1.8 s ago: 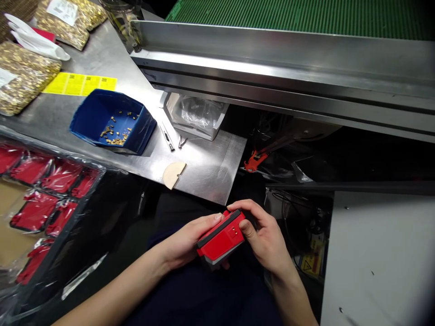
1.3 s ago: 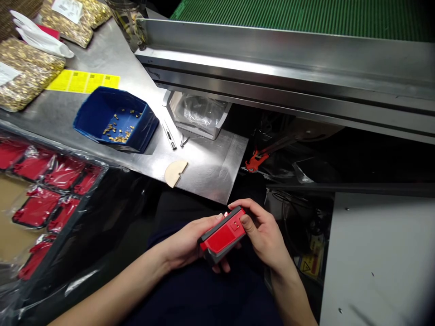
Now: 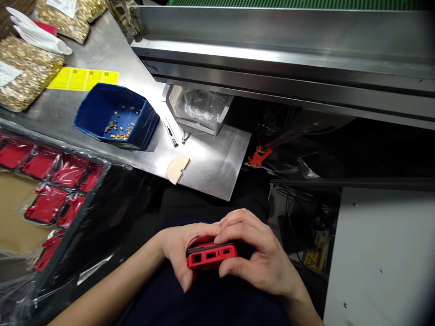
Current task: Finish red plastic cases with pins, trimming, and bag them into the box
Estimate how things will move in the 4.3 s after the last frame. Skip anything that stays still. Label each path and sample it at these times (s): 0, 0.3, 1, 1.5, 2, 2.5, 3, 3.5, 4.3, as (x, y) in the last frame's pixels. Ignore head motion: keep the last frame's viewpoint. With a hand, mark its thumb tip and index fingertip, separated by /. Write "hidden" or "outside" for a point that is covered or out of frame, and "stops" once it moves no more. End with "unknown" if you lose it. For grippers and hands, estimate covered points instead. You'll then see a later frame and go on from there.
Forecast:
red and black plastic case: (211, 254) (212, 249) (208, 231) (241, 212) (238, 212) (226, 198) (243, 216) (243, 213) (231, 210)
left hand: (187, 291)/(231, 251) (191, 255)/(234, 228) (213, 201)/(230, 232) (211, 198)/(226, 191) (239, 242)/(236, 184) (219, 188)/(223, 182) (234, 241)/(237, 190) (236, 236)/(236, 190) (229, 208)/(234, 189)
right hand: (216, 278)/(216, 247) (229, 252)/(228, 232) (230, 202)/(215, 208) (253, 187)/(244, 196) (237, 201)/(232, 206) (242, 203)/(234, 219) (269, 195)/(258, 215) (267, 193)/(254, 210) (230, 237)/(236, 234)

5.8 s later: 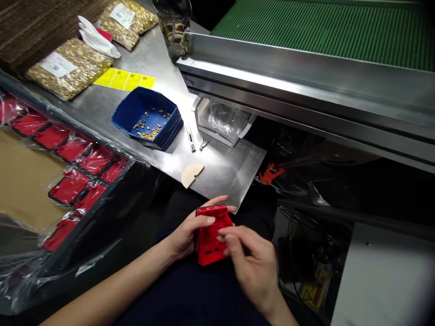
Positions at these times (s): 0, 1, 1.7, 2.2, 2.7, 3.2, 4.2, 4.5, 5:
red and black plastic case: (213, 235) (202, 287) (204, 288) (198, 280) (182, 281) (198, 274) (210, 287) stops
small metal nail clipper: (203, 145) (203, 145) (203, 145) (203, 145) (205, 152) (225, 170) (213, 253) (212, 254) (237, 233)
left hand: (216, 222)/(228, 199) (209, 264)/(229, 254) (191, 273)/(229, 247) (185, 272)/(219, 237) (168, 233)/(222, 243) (174, 234)/(227, 238) (203, 285)/(231, 239) (207, 293)/(231, 243) (210, 297)/(232, 247)
right hand: (226, 237)/(219, 232) (227, 228)/(218, 242) (244, 206)/(239, 211) (216, 179)/(213, 180) (206, 152)/(202, 152) (226, 172)/(224, 172) (218, 263)/(212, 255) (218, 266)/(212, 259) (241, 239)/(243, 232)

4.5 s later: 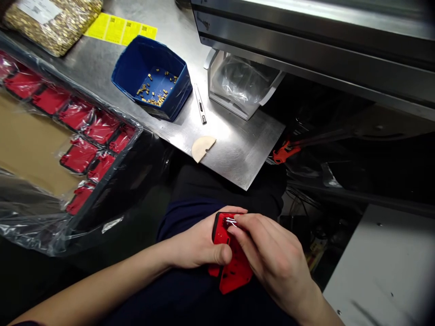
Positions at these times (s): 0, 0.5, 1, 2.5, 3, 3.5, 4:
red and black plastic case: (231, 254) (233, 253) (234, 255) (244, 210) (240, 214) (233, 218) (226, 206)
small metal nail clipper: (232, 222) (256, 204) (237, 147) stops
left hand: (232, 257)/(247, 213) (235, 260)/(249, 217) (250, 268)/(246, 217) (245, 219)/(253, 196) (236, 194)/(251, 201) (239, 196)/(244, 205) (229, 182)/(234, 186)
right hand: (237, 234)/(230, 226) (259, 210)/(261, 204) (234, 149)/(238, 146) (240, 226)/(233, 222) (235, 222)/(228, 220) (232, 220)/(228, 230) (221, 224)/(220, 207)

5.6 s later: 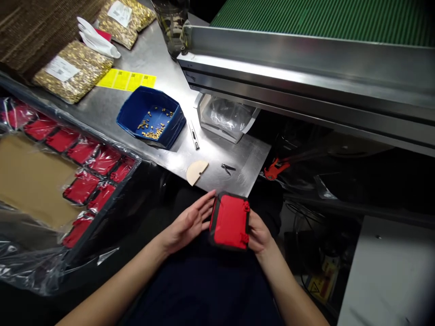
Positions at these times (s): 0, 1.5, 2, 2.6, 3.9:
beige half-round scraper: (196, 172) (193, 236) (196, 243) (209, 252) (207, 235)
left hand: (196, 215)/(216, 193) (193, 209)/(205, 218) (192, 210)/(205, 219) stops

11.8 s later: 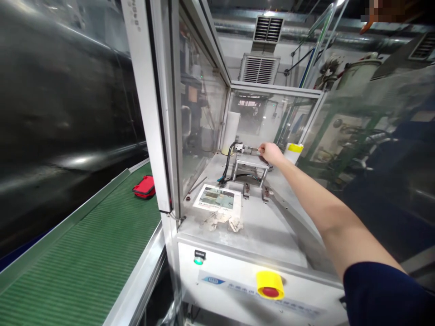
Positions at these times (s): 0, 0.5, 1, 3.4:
right hand: (257, 151)/(259, 150) (255, 149)/(256, 150) (323, 260)/(333, 286) outside

